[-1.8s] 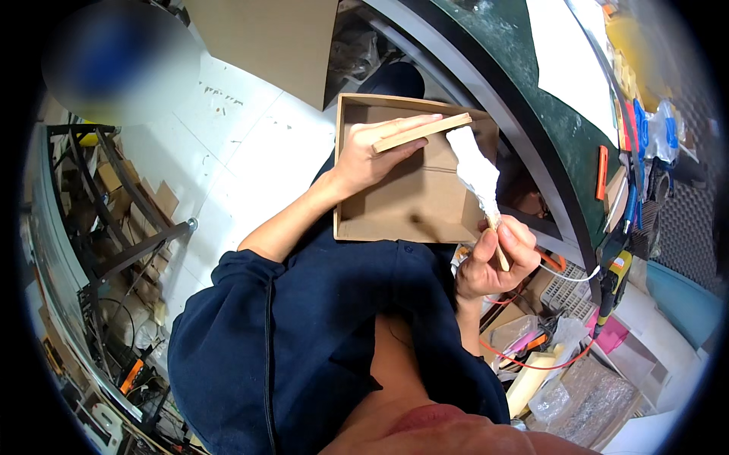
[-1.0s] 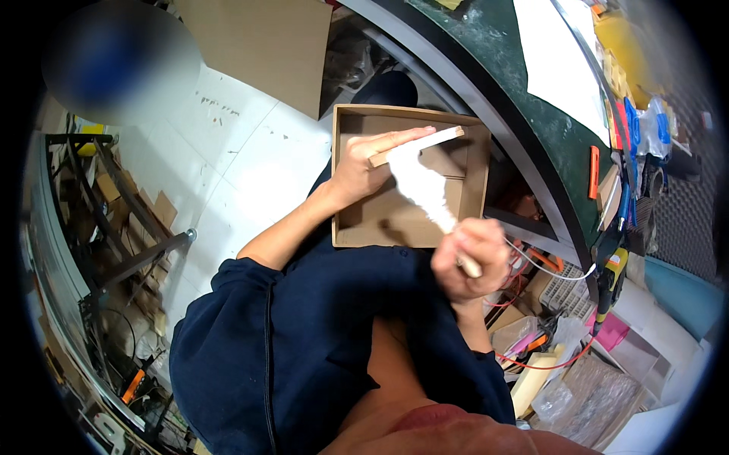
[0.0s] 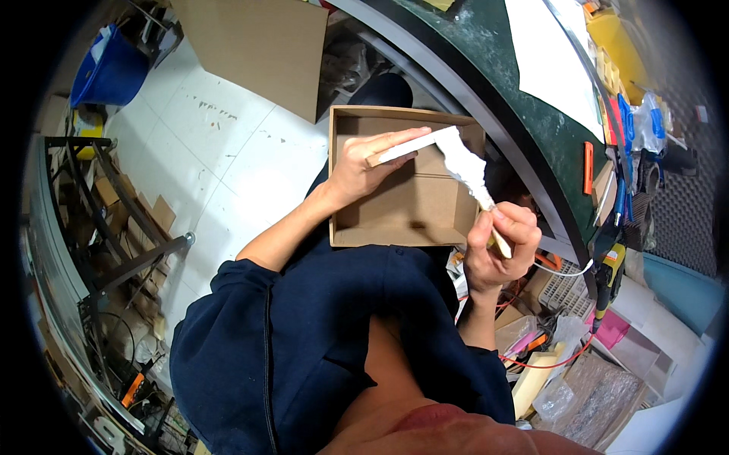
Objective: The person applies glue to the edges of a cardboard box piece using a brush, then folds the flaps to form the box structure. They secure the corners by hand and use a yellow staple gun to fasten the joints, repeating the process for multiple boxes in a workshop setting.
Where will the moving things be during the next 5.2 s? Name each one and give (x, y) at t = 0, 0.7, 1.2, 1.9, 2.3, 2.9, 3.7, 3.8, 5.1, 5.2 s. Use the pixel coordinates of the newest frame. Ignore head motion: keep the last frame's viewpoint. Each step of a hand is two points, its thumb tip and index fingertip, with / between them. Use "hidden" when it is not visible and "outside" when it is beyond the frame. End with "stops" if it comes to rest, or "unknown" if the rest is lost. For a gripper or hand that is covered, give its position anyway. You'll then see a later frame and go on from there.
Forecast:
glue brush with wooden handle: (475, 185) (408, 212) (395, 213) (512, 198) (519, 110) outside (391, 174) (382, 184) (469, 123) (485, 110)
thick brown board panel: (412, 147) (411, 146) (413, 145) (403, 134) (417, 151) (385, 105) (334, 72) (336, 72) (327, 75) (326, 72)
left hand: (412, 157)/(423, 133) (407, 158)/(424, 130) (407, 156)/(423, 129) (401, 144)/(406, 119) (371, 87)/(406, 87) (353, 151)/(345, 81) (313, 87)/(332, 46) stops
right hand: (484, 213)/(499, 219) (422, 235)/(446, 238) (409, 237)/(431, 238) (523, 236)/(534, 239) (552, 172)/(541, 168) (540, 21)/(504, 26) (432, 218)/(467, 222) (422, 228)/(456, 232) (481, 165)/(521, 180) (486, 158)/(526, 171)

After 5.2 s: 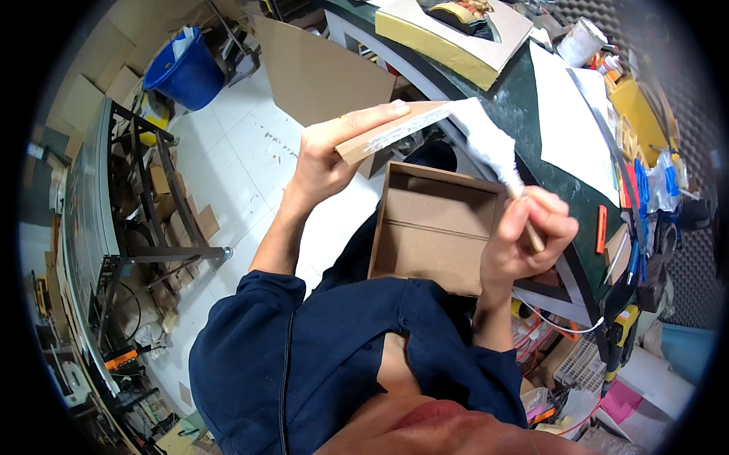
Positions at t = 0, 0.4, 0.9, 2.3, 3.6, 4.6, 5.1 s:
glue brush with wooden handle: (503, 168) (431, 207) (436, 190) (486, 165) (598, 35) hidden hidden
thick brown board panel: (396, 130) (399, 121) (396, 118) (391, 121) (316, 121) (459, 125) (514, 184)
left hand: (382, 137)/(399, 113) (384, 139)/(401, 106) (381, 133)/(396, 100) (378, 130)/(397, 104) (305, 115)/(303, 106) (450, 175)/(472, 81) outside
right hand: (503, 206)/(531, 215) (452, 238)/(481, 242) (437, 229)/(476, 226) (500, 199)/(524, 207) (597, 23)/(615, 34) (402, 187)/(441, 125) (445, 228)/(499, 160)

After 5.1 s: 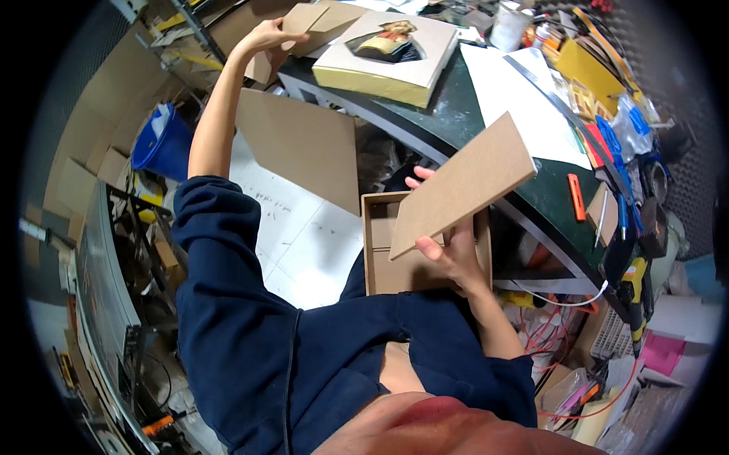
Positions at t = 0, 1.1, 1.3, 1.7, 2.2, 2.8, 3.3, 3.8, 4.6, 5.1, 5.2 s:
thick brown board panel: (465, 185) (429, 207) (388, 171) (369, 173) (381, 168) (505, 114) (508, 151) (508, 155) (503, 151) (509, 153) (509, 154)
thin brown board panel: (303, 19) (400, 188) (419, 227) (415, 228) (422, 238) (581, 205) (571, 200) (567, 177) stops
left hand: (304, 40)/(291, 24) (410, 191)/(428, 170) (372, 164)/(376, 156) (354, 169)/(352, 165) (364, 160)/(364, 152) (467, 98)/(487, 75) (512, 146)/(522, 136) (517, 177)/(530, 149) (538, 183)/(546, 184) stops
right hand: (411, 243)/(447, 168) (400, 279)/(414, 204) (429, 240)/(433, 211) (446, 249)/(447, 207) (449, 258)/(439, 217) (574, 234)/(573, 213) (588, 185)/(585, 185) (578, 154)/(577, 154) (568, 203)/(577, 200) (511, 209)/(522, 209) (510, 209)/(520, 209)

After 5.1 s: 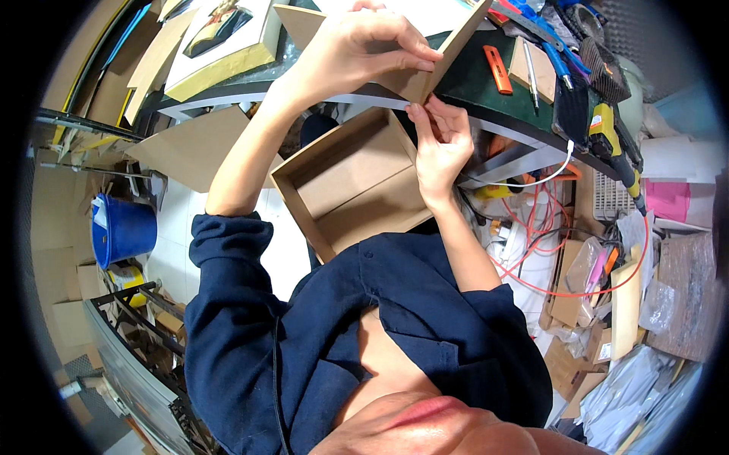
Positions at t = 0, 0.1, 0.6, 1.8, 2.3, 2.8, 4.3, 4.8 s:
thick brown board panel: (359, 52) (358, 53) (358, 50) (373, 53) (374, 52) (363, 37) (353, 43) (353, 48)
left hand: (419, 64)/(426, 58) (417, 62)/(423, 56) (418, 65)/(422, 59) (397, 58)/(407, 51) (386, 54)/(396, 48) (392, 68)/(400, 60) (406, 74)/(417, 63) (410, 63)/(418, 55)
right hand: (414, 108)/(428, 102) (413, 109)/(424, 103) (411, 111)/(419, 109) (402, 112)/(412, 111) (543, 203)/(538, 202) (539, 156)/(545, 158) (545, 159)/(552, 158) (539, 179)/(548, 175)

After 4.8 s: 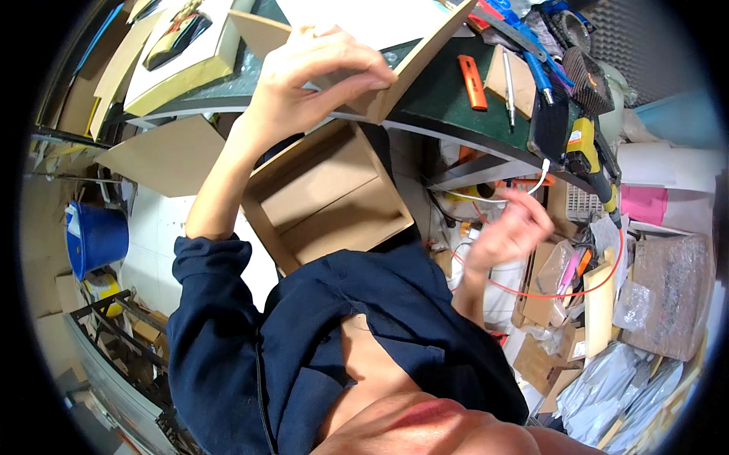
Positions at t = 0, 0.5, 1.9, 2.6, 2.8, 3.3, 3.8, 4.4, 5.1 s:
thick brown board panel: (313, 66) (309, 68) (317, 78) (318, 77) (320, 76) (320, 78) (326, 78) stops
yellow staple gun: (587, 154) (587, 154) (587, 154) (587, 154) (587, 154) (583, 155) (630, 193) (507, 178) (471, 160)
right hand: (510, 201)/(520, 196) (374, 125)/(390, 120) (378, 127)/(385, 126) (379, 126)/(387, 127) (379, 127)/(387, 125) (585, 190)/(602, 157) (619, 205)/(628, 197) (468, 193)/(481, 175) (437, 173)/(443, 150)

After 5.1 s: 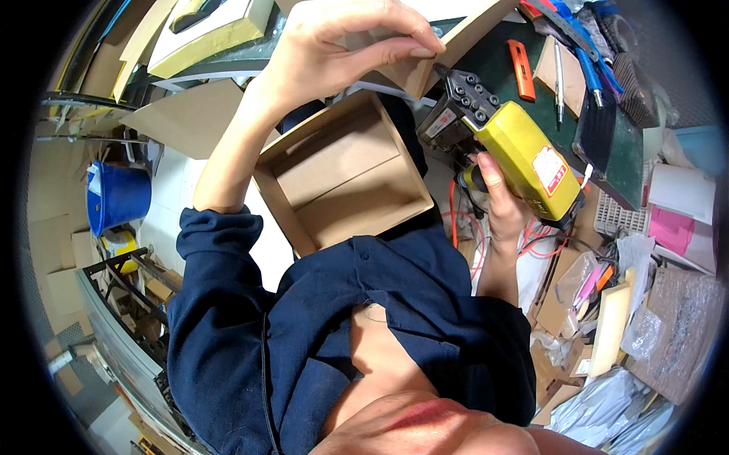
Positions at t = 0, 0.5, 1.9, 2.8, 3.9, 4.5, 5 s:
thick brown board panel: (364, 41) (365, 41) (377, 50) (381, 40) (387, 49) stops
yellow staple gun: (513, 151) (514, 149) (493, 160) stops
left hand: (416, 53)/(433, 42) (416, 52)/(431, 44) (414, 51)/(429, 40) (407, 97)/(417, 95) (405, 100)/(414, 97) stops
right hand: (474, 161)/(484, 136) (476, 160)/(486, 133) (463, 163)/(469, 146) (462, 163)/(468, 147) (454, 164)/(461, 149) stops

